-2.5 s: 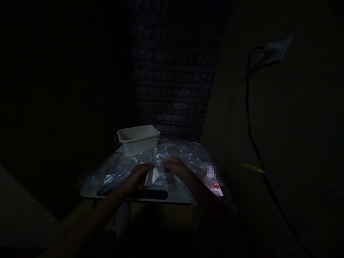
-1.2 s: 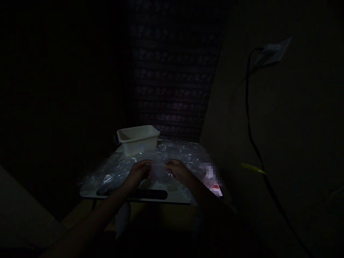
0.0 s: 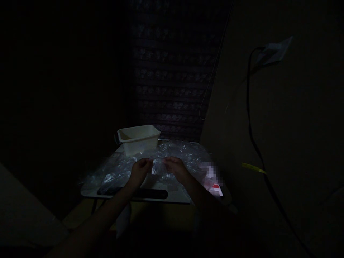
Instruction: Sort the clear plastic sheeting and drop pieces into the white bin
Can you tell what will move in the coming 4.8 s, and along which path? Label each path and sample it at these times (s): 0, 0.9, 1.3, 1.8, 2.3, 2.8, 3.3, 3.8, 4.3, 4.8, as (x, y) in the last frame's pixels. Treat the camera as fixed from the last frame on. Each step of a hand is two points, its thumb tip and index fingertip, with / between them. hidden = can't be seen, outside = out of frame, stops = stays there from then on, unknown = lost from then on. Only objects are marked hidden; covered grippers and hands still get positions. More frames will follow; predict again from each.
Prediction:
small folded clear plastic sheet: (158, 168) (157, 170) (155, 172) (153, 170) (156, 170) (158, 168) (156, 162) (160, 160) (158, 160) (154, 159)
left hand: (153, 162)/(153, 164) (155, 168)/(156, 169) (152, 166)/(152, 167) (147, 165)/(147, 165) (154, 164)/(153, 164) (155, 164)/(154, 166) (153, 158)/(154, 164) (156, 155)/(157, 162) (154, 156)/(154, 161) (148, 155)/(149, 160)
right hand: (165, 161)/(164, 160) (158, 169)/(159, 173) (158, 173)/(162, 177) (160, 175)/(161, 179) (160, 168)/(161, 172) (162, 161)/(163, 165) (161, 156)/(163, 165) (163, 155)/(162, 161) (163, 155)/(163, 162) (158, 160)/(161, 166)

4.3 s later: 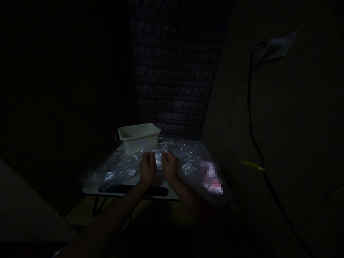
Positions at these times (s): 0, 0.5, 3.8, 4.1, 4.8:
small folded clear plastic sheet: (158, 158) (154, 157) (140, 143) (138, 148) hidden
left hand: (154, 154)/(154, 159) (148, 153)/(149, 158) (128, 156)/(126, 152) (128, 157)/(125, 154) unknown
right hand: (163, 153)/(163, 160) (158, 158)/(162, 164) (143, 141)/(144, 142) (139, 145)/(141, 145) (134, 152)/(133, 155)

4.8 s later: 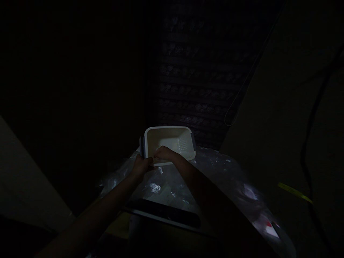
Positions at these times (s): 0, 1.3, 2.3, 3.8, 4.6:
white plastic bin: hidden (167, 143) (178, 146) stops
large clear plastic bag: hidden (190, 177) (202, 165) (194, 175) (196, 175)
right hand: (156, 158)/(155, 161) (193, 183)/(189, 170) (221, 153)/(215, 154) unknown

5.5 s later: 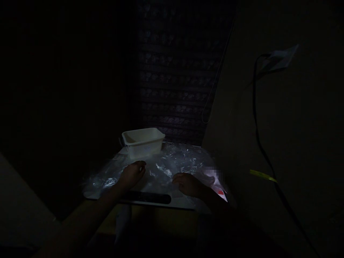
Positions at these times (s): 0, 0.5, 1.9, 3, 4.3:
left hand: (143, 169)/(146, 166) (147, 165)/(149, 161) (147, 168)/(149, 161) (143, 168)/(148, 156) (147, 169)/(150, 165)
right hand: (180, 185)/(172, 185) (181, 166)/(176, 166) (178, 159)/(174, 157) (158, 170)/(151, 166) (162, 165)/(158, 165)

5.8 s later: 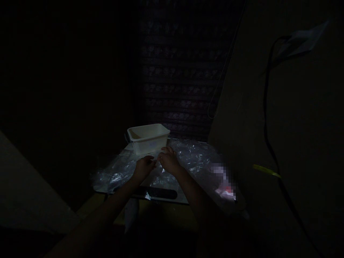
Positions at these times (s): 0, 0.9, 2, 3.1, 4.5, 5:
large clear plastic bag: (160, 176) (166, 175) (169, 174) (169, 178) (166, 184) (166, 184)
left hand: (156, 162)/(156, 160) (156, 163)/(157, 158) (179, 192)/(183, 178) (169, 171)/(172, 167) (177, 211)/(180, 215) (180, 208)/(178, 209)
right hand: (160, 159)/(158, 160) (185, 160)/(183, 161) (191, 168)/(186, 161) (183, 167)/(180, 166) (179, 173)/(182, 177) (179, 172)/(182, 176)

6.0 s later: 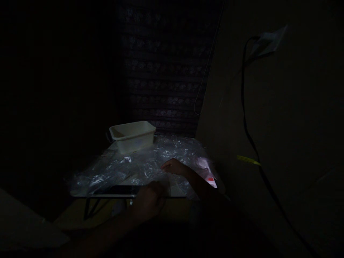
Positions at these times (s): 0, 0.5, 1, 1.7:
large clear plastic bag: (151, 181) (155, 182) (157, 183) (158, 184)
left hand: (163, 196)/(164, 194) (160, 188)/(161, 182) (161, 192)/(161, 181) (162, 193)/(164, 179)

